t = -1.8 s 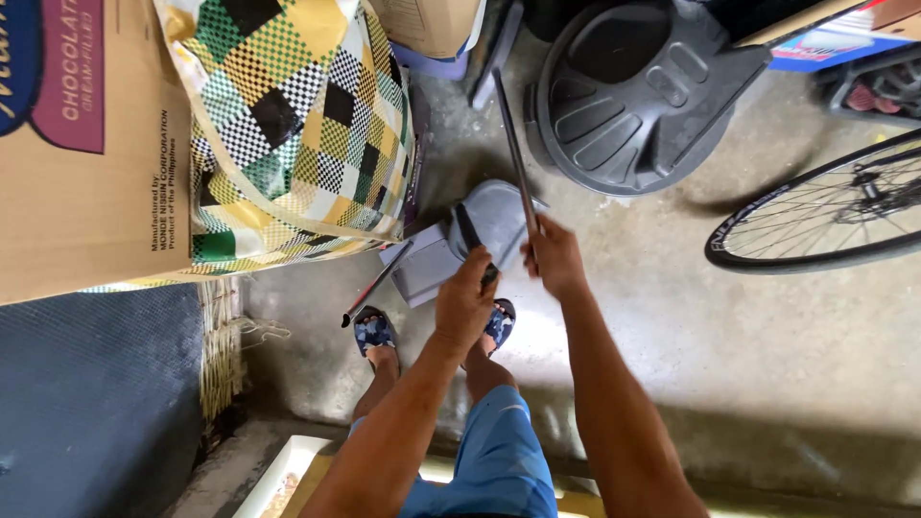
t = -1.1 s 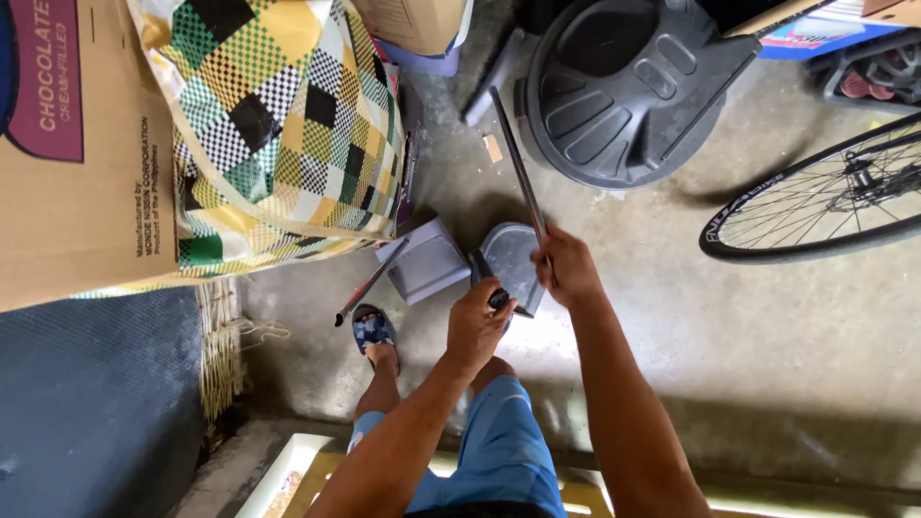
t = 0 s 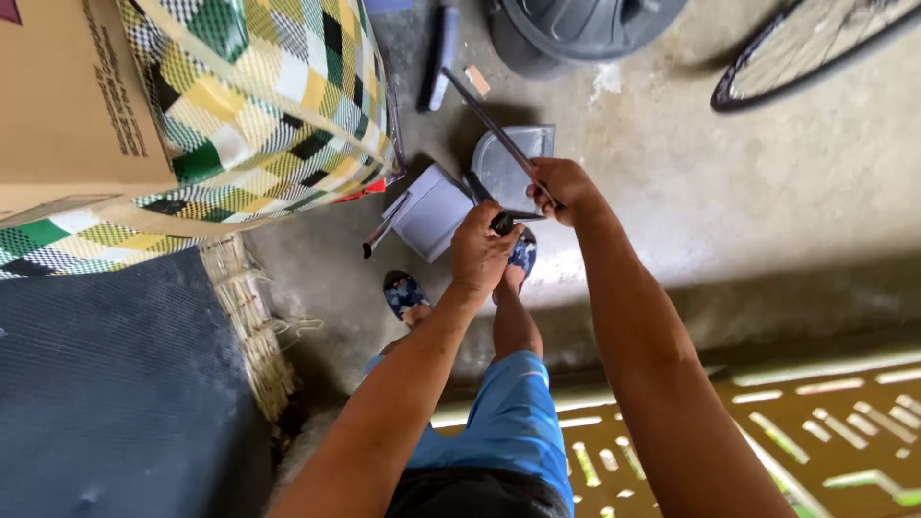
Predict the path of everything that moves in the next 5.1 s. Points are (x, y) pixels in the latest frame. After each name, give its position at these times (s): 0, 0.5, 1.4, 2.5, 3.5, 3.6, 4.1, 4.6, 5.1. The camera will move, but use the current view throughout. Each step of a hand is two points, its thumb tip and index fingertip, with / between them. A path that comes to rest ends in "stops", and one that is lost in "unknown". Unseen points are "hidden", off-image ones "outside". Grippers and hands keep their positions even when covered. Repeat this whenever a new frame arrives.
long-handled lavender broom: (489, 122) (536, 195) (662, 210) (583, 202) (597, 216) (578, 217) (573, 240) (650, 238) (683, 218)
dark gray dustpan: (508, 170) (530, 216) (538, 190) (467, 85) (463, 92) stops
lavender dustpan: (429, 213) (429, 213) (429, 213) (429, 213) (429, 213) (429, 213) (442, 215) (486, 200) (577, 178)
small tan cardboard scrap: (476, 81) (541, 136) (605, 147) stops
left hand: (520, 227)/(500, 211) (535, 277)/(523, 263) (555, 207)/(540, 190) (455, 57)/(469, 22) (408, 230)/(395, 213) (396, 227)/(388, 214) (406, 274)/(405, 240) (522, 251)/(507, 240) (634, 230)/(622, 221)
right hand: (541, 173)/(528, 162) (586, 262)/(573, 250) (705, 278)/(689, 264) (628, 291)/(618, 275) (640, 289)/(628, 272) (623, 294)/(611, 278) (599, 305)/(596, 290) (656, 329)/(650, 307) (672, 285)/(677, 271)

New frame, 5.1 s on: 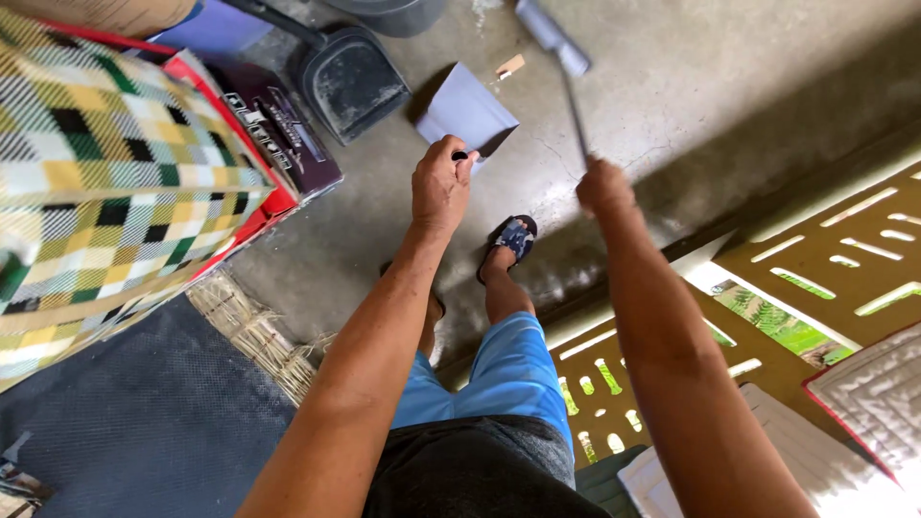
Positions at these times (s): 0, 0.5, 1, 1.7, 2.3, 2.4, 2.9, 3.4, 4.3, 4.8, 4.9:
long-handled lavender broom: (574, 111) (582, 139) (541, 157) (505, 187) (514, 55) (537, 52) outside outside outside outside outside
lavender dustpan: (466, 117) (495, 106) (470, 131) (448, 133) (479, 68) (488, 59) outside outside outside outside outside
small tan cardboard scrap: (511, 66) (509, 91) (471, 175) (471, 137) (472, 103) (472, 97) (497, 59) (505, 40) (494, 17) stops
left hand: (475, 153)/(461, 150) (464, 139)/(454, 140) (470, 158)/(456, 156) (453, 156)/(449, 160) (475, 112)/(468, 117) (481, 100)/(478, 104) (534, 43)/(526, 45) (551, 21)/(548, 17) outside outside outside
right hand: (590, 182)/(593, 165) (636, 223)/(630, 203) (582, 226)/(574, 213) (561, 271)/(551, 243) (561, 125)/(549, 119) (572, 121)/(560, 116) (606, 66)/(597, 62) (587, 11)/(572, 7) outside outside outside

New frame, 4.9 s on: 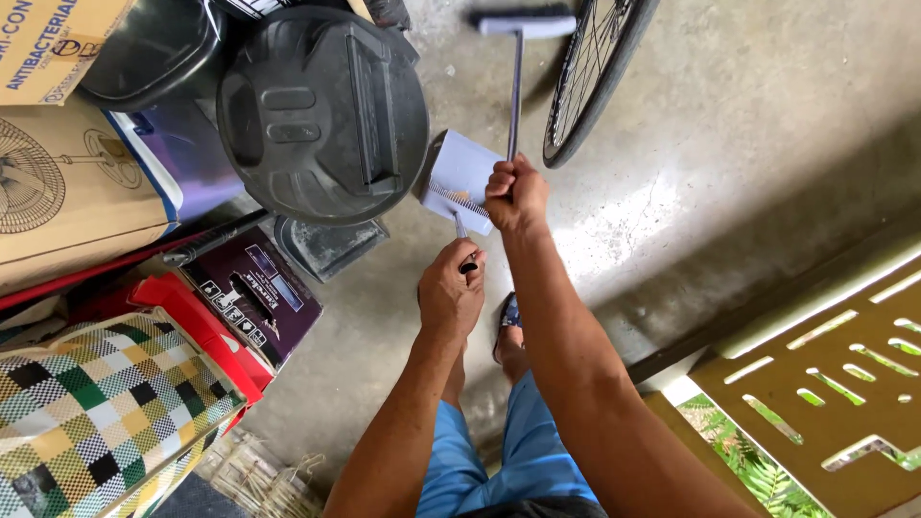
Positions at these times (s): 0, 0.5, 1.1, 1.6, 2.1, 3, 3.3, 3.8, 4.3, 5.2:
long-handled lavender broom: (515, 94) (494, 141) (529, 247) (476, 267) (574, 300) (603, 353) (714, 313) (762, 347) (772, 389) (819, 390)
lavender dustpan: (460, 181) (464, 213) (470, 272) (461, 306) (515, 332) (541, 285) (589, 293) (676, 307) (772, 288) (834, 282)
small tan cardboard scrap: (459, 194) (459, 228) (458, 285) (449, 313) (497, 337) (524, 294) (570, 297) (658, 310) (756, 288) (823, 273)
left hand: (483, 254)/(474, 254) (461, 306)/(458, 297) (453, 347)/(447, 342) (436, 374)/(430, 369) (473, 381)/(468, 374) (473, 336)/(472, 330) (521, 342)/(521, 337) (612, 354)/(611, 347) (701, 315)/(704, 309) (780, 277)/(786, 269)
right hand: (515, 157)/(511, 169) (508, 206)/(506, 214) (537, 307)/(536, 297) (507, 328)/(500, 310) (596, 381)/(594, 357) (637, 425)/(635, 427) (707, 362)/(713, 365) (766, 404)/(752, 387) (741, 498)/(732, 468) (754, 433)/(763, 424)

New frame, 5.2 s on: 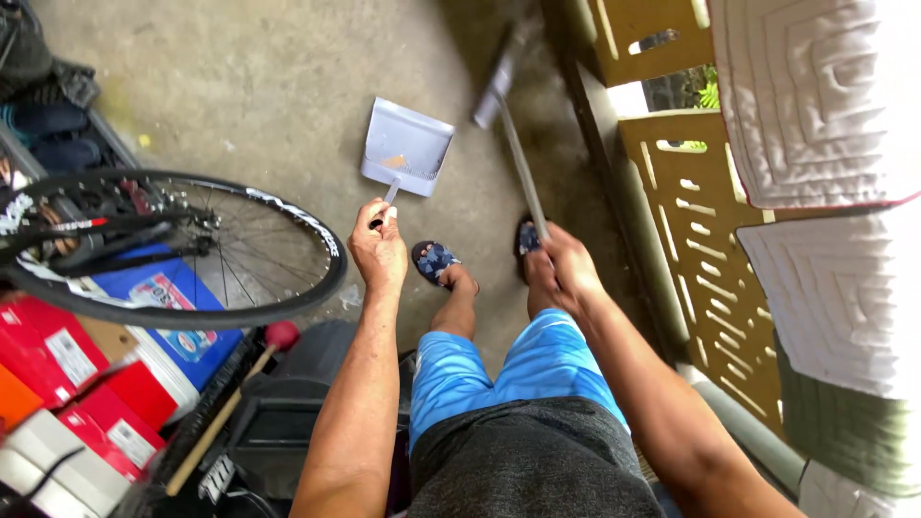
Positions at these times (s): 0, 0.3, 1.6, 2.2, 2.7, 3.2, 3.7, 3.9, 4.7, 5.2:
long-handled lavender broom: (518, 158) (555, 189) (547, 174) (532, 116) (510, 85) (474, 40) (451, 91) (457, 107) (442, 135) (434, 131)
lavender dustpan: (406, 147) (435, 144) (451, 151) (405, 143) (368, 123) (354, 108) (334, 119) (327, 127) (320, 162) (234, 193)
small tan cardboard scrap: (394, 161) (423, 155) (439, 162) (392, 157) (359, 138) (349, 125) (332, 137) (324, 146) (318, 176) (241, 212)
left hand: (391, 209)/(385, 203) (417, 201)/(412, 195) (429, 204)/(424, 198) (401, 213)/(395, 207) (378, 193)/(369, 188) (370, 169)/(361, 166) (355, 175)/(347, 173) (355, 183)/(347, 182) (349, 207)/(339, 207) (293, 244)/(285, 247)
right hand: (542, 237)/(532, 232) (550, 234)/(550, 237) (538, 229)/(532, 224) (529, 170)/(527, 164) (514, 144)/(514, 135) (520, 104)/(521, 82) (535, 125)/(521, 113) (541, 146)/(524, 135) (541, 147)/(522, 133) (492, 116)/(490, 122)

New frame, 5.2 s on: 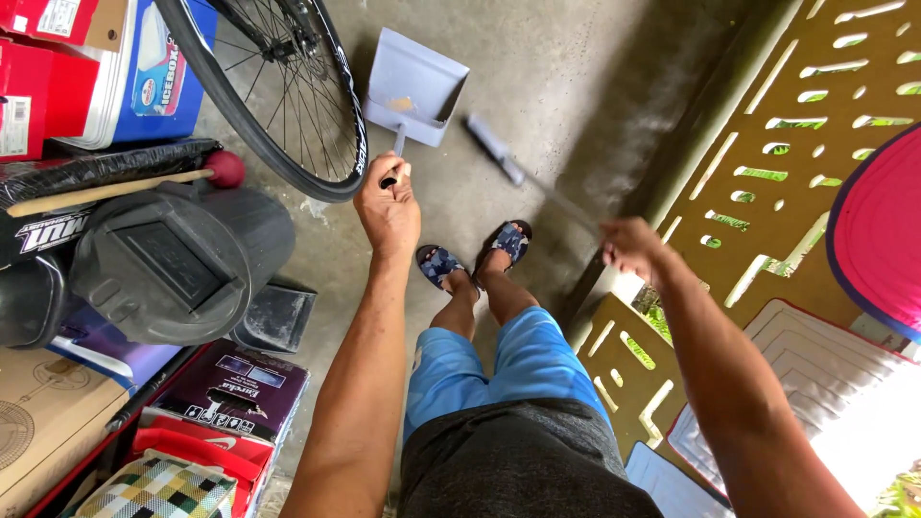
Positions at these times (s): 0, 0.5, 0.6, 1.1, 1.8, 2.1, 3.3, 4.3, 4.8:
long-handled lavender broom: (554, 196) (509, 236) (497, 236) (620, 10) outside (477, 31) (427, 46) outside outside
lavender dustpan: (414, 88) (389, 70) (393, 64) (443, 40) (447, 66) (438, 95) (430, 62) outside outside
small tan cardboard scrap: (401, 104) (376, 87) (381, 82) (430, 60) (440, 85) (428, 111) (422, 74) outside outside
left hand: (406, 165)/(399, 161) (384, 158)/(376, 155) (388, 155)/(381, 151) (412, 151)/(409, 149) (437, 168)/(431, 162) (430, 175)/(424, 170) (451, 140)/(445, 135) outside outside
right hand: (602, 233)/(591, 231) (565, 291)/(556, 275) (563, 281)/(551, 272) (665, 82)/(656, 90) (625, 50)/(611, 38) (548, 50)/(536, 57) (497, 75)/(482, 79) outside outside

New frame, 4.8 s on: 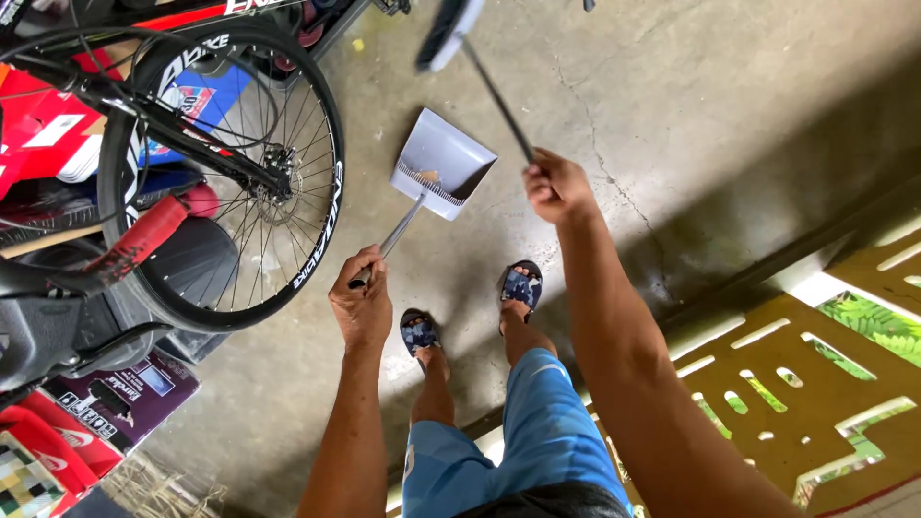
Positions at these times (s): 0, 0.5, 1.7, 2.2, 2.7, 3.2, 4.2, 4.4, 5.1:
long-handled lavender broom: (497, 98) (590, 145) (556, 285) (568, 314) (597, 350) (711, 330) (709, 341) (658, 368) (623, 403)
lavender dustpan: (442, 164) (465, 180) (417, 239) (481, 254) (541, 229) (640, 235) (782, 222) (783, 242) (772, 278)
small tan cardboard scrap: (427, 176) (450, 190) (399, 246) (463, 256) (521, 229) (622, 234) (769, 211) (773, 229) (768, 266)
left hand: (381, 264)/(380, 261) (393, 270)/(394, 265) (349, 298)/(345, 293) (401, 297)/(400, 292) (450, 260)/(449, 254) (542, 253)/(546, 248) (704, 199)/(710, 191) (713, 212)/(719, 206) (721, 244)/(726, 236)
right hand: (536, 157)/(528, 154) (627, 214)/(621, 217) (583, 343)/(584, 356) (593, 376)/(590, 377) (604, 423)/(609, 401) (643, 421)/(650, 396) (642, 382)/(642, 364) (610, 370)/(602, 365) (571, 396)/(570, 394)

